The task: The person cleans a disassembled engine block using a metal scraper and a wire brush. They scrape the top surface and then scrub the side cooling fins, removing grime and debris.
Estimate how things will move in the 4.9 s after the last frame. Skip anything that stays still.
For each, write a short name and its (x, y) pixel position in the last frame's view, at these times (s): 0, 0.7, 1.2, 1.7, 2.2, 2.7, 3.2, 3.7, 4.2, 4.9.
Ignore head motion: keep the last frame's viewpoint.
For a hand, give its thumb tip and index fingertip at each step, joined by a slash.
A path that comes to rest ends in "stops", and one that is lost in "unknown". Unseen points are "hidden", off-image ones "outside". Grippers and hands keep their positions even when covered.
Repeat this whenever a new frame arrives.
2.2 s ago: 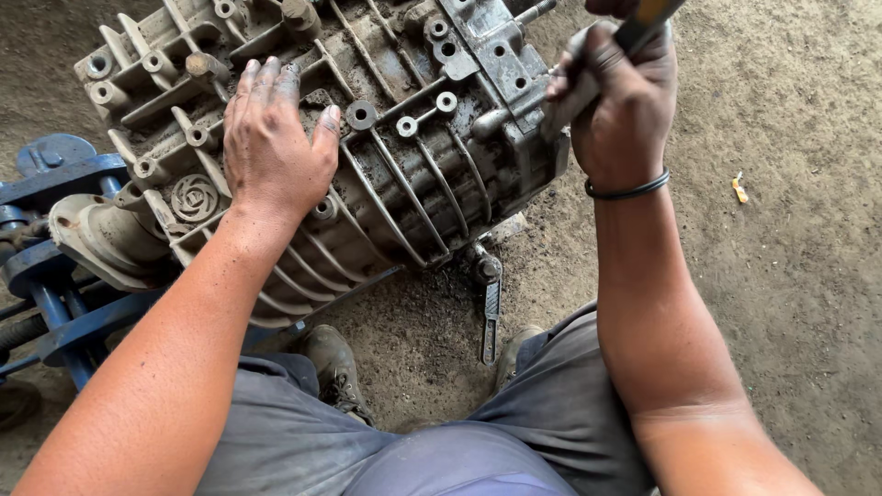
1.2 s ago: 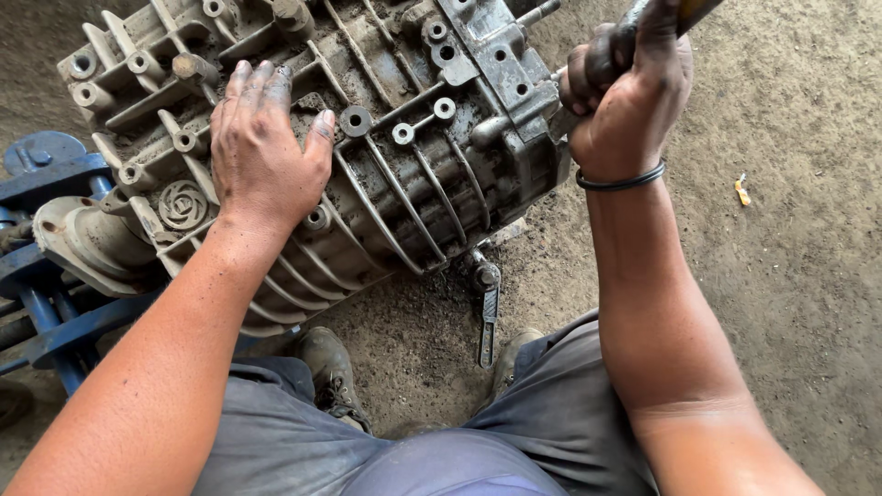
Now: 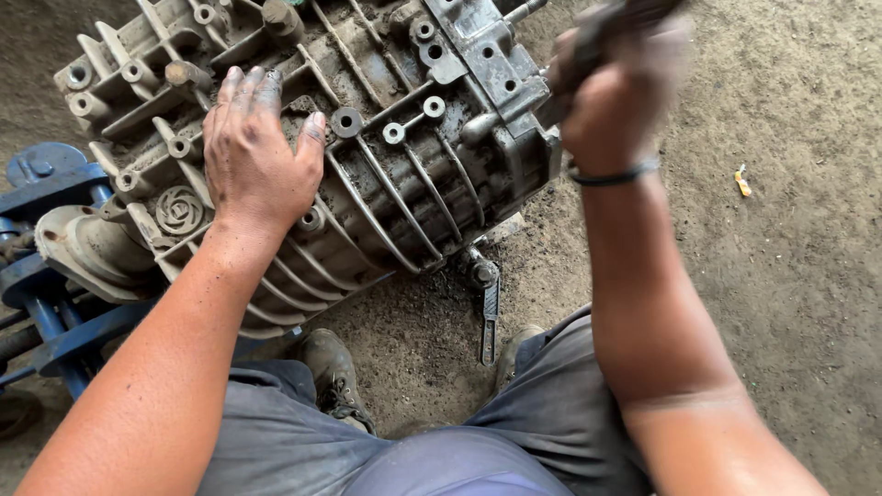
yellow metal scraper blade: (613, 34) (625, 29) (627, 25) (619, 24) (620, 26) (617, 22) (618, 28) (614, 21) (611, 23) (595, 23)
right hand: (630, 7)/(596, 46) outside/(613, 43) (643, 10)/(600, 47) (629, 2)/(594, 43) outside/(590, 40) (620, 18)/(569, 48) (634, 6)/(589, 40) outside/(603, 54) outside/(608, 40) outside/(596, 63)

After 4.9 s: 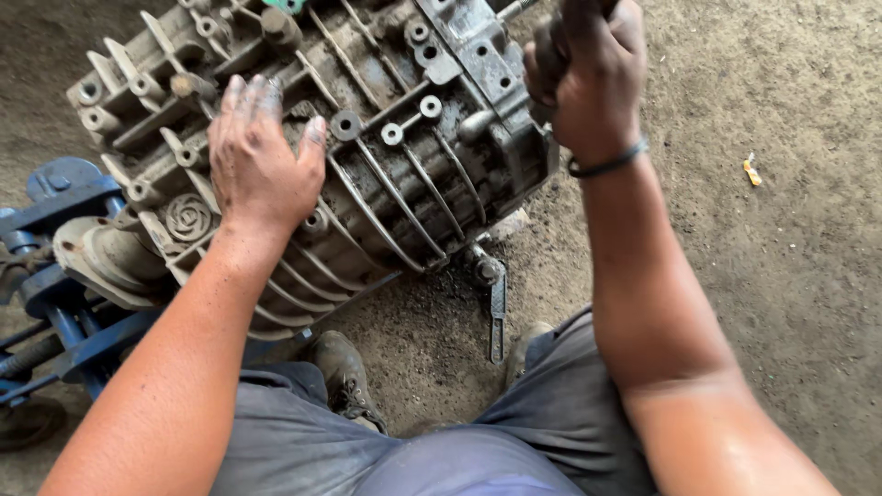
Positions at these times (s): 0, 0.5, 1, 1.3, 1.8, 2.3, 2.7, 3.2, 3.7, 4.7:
yellow metal scraper blade: (582, 22) (583, 26) (591, 24) (591, 20) (581, 26) (584, 29) (595, 26) (592, 25) (606, 14) (586, 19)
right hand: outside/(586, 61) outside/(574, 58) outside/(590, 56) outside/(577, 50) (572, 9)/(560, 68) (593, 5)/(568, 61) outside/(594, 50) outside/(585, 35) outside/(594, 29) outside/(570, 65)

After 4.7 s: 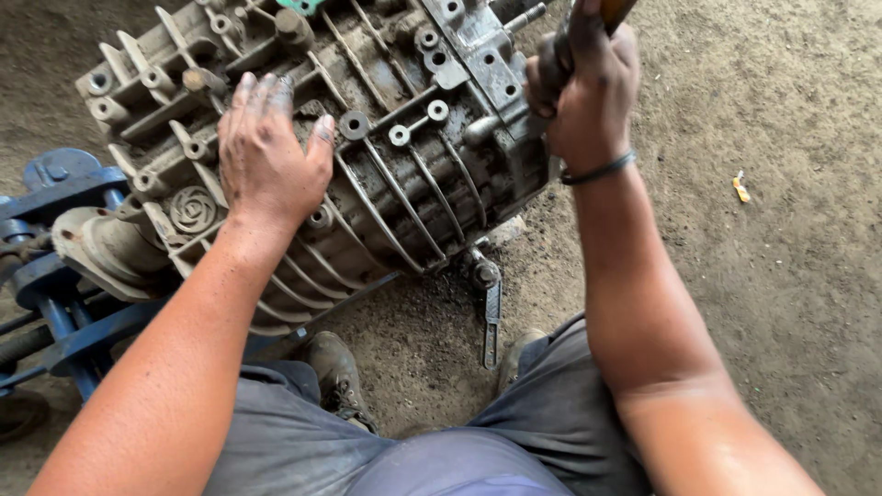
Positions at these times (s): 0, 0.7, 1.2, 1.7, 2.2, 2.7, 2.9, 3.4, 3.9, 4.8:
yellow metal scraper blade: (598, 30) (618, 29) (604, 36) (611, 32) (600, 32) (601, 34) (597, 33) (597, 35) (599, 32) (611, 26)
right hand: (598, 3)/(580, 74) outside/(592, 48) (615, 4)/(597, 74) outside/(607, 67) outside/(607, 60) outside/(598, 58) outside/(599, 62) outside/(598, 68) (621, 3)/(588, 64) (616, 3)/(586, 64)

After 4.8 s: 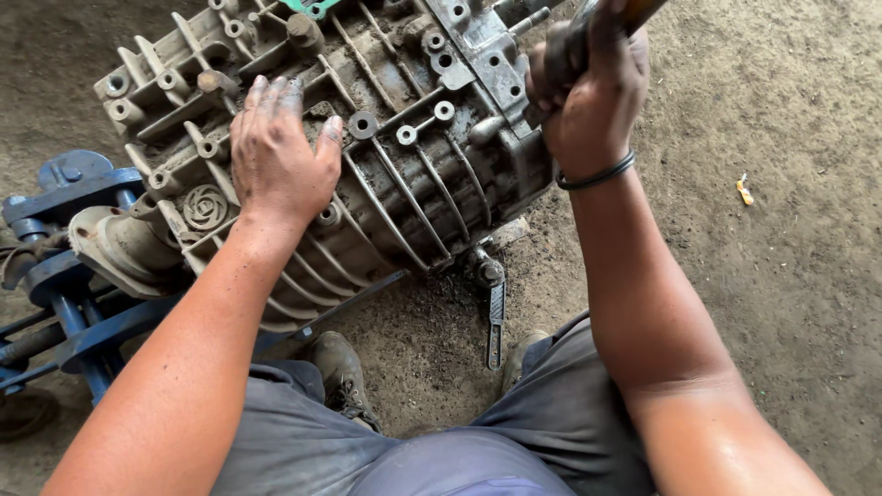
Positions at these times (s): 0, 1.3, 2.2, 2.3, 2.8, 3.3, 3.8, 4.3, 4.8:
yellow metal scraper blade: (612, 30) (491, 145) (538, 215) (516, 252) (453, 302) (432, 310) (429, 328) (432, 323) (429, 315)
left hand: (330, 120)/(286, 85) (405, 200)/(412, 175) (389, 217)/(390, 205) (379, 210)/(376, 201) (348, 236)/(323, 203) (400, 277)/(312, 193) (398, 272)/(316, 196) (400, 268)/(317, 200) (397, 269)/(321, 193)
right hand: (616, 8)/(587, 67) (423, 189)/(418, 185) (450, 232)/(428, 215) (447, 273)/(406, 238) (438, 290)/(428, 275) (415, 285)/(415, 293) (405, 289)/(403, 296) stops

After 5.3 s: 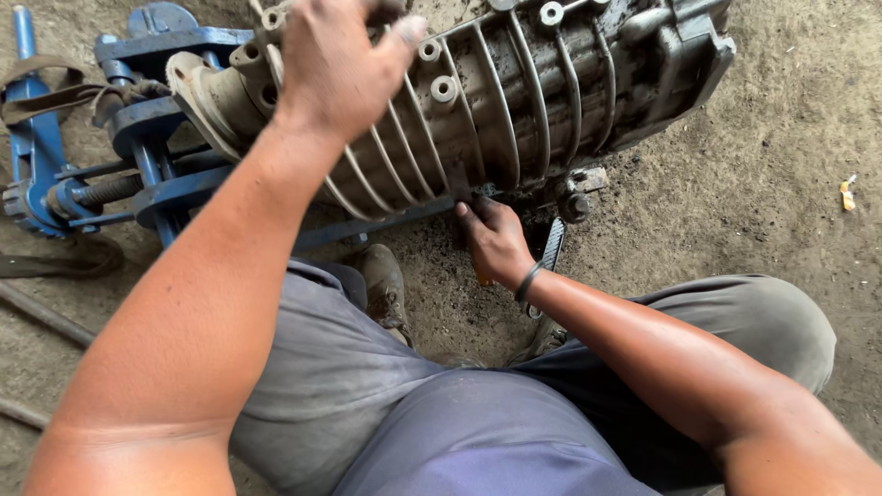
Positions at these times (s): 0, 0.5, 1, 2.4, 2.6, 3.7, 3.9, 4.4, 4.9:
yellow metal scraper blade: (470, 229) (439, 135) outside (258, 5) outside (220, 55) (213, 56) (206, 84) (216, 100)
black-handled wire brush: (549, 258) (549, 258) (539, 283) (469, 260) (519, 181) (470, 151) (478, 167) (478, 212) (465, 161)
left hand: (412, 14)/(404, 14) outside/(492, 16) outside outside/(304, 47) (316, 10)/(313, 55) outside outside outside outside
right hand: (459, 205)/(453, 214) (488, 233)/(502, 224) (522, 298)/(537, 299) (521, 297)/(513, 248) (530, 252)/(532, 224) (464, 209)/(504, 188) (462, 218)/(480, 206) (465, 232)/(485, 213) (454, 218)/(470, 209)

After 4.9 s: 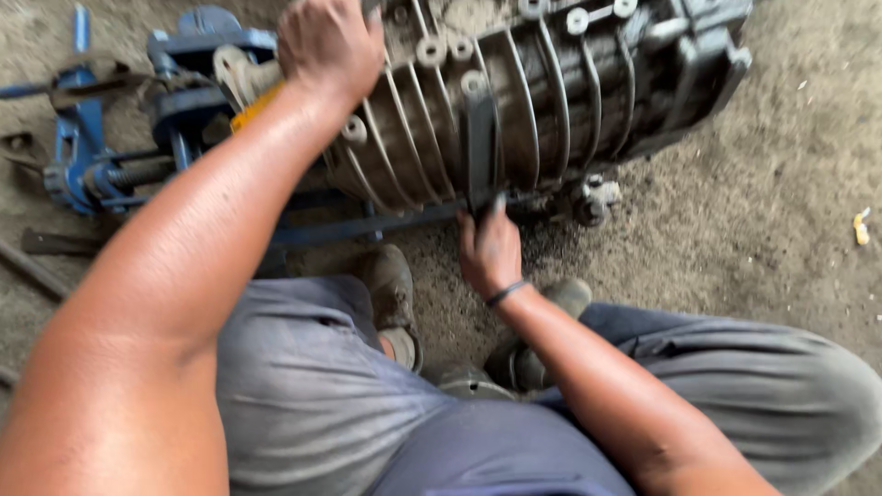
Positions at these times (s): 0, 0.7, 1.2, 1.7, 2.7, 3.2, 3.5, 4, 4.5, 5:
black-handled wire brush: (480, 168) (474, 167) (473, 145) (485, 211) (480, 160) (482, 209) (480, 196) (482, 201) (485, 203) (480, 175)
left hand: (373, 16)/(349, 8) (364, 8)/(341, 10) outside/(344, 5) (359, 3)/(338, 1) unknown
right hand: (467, 218)/(482, 212) (461, 215)/(475, 213) (467, 208)/(493, 195) (470, 229)/(496, 207) (466, 210)/(491, 199) (466, 229)/(498, 208) (467, 223)/(501, 201) (473, 226)/(499, 212) (498, 217)/(498, 217) (488, 204)/(488, 211)

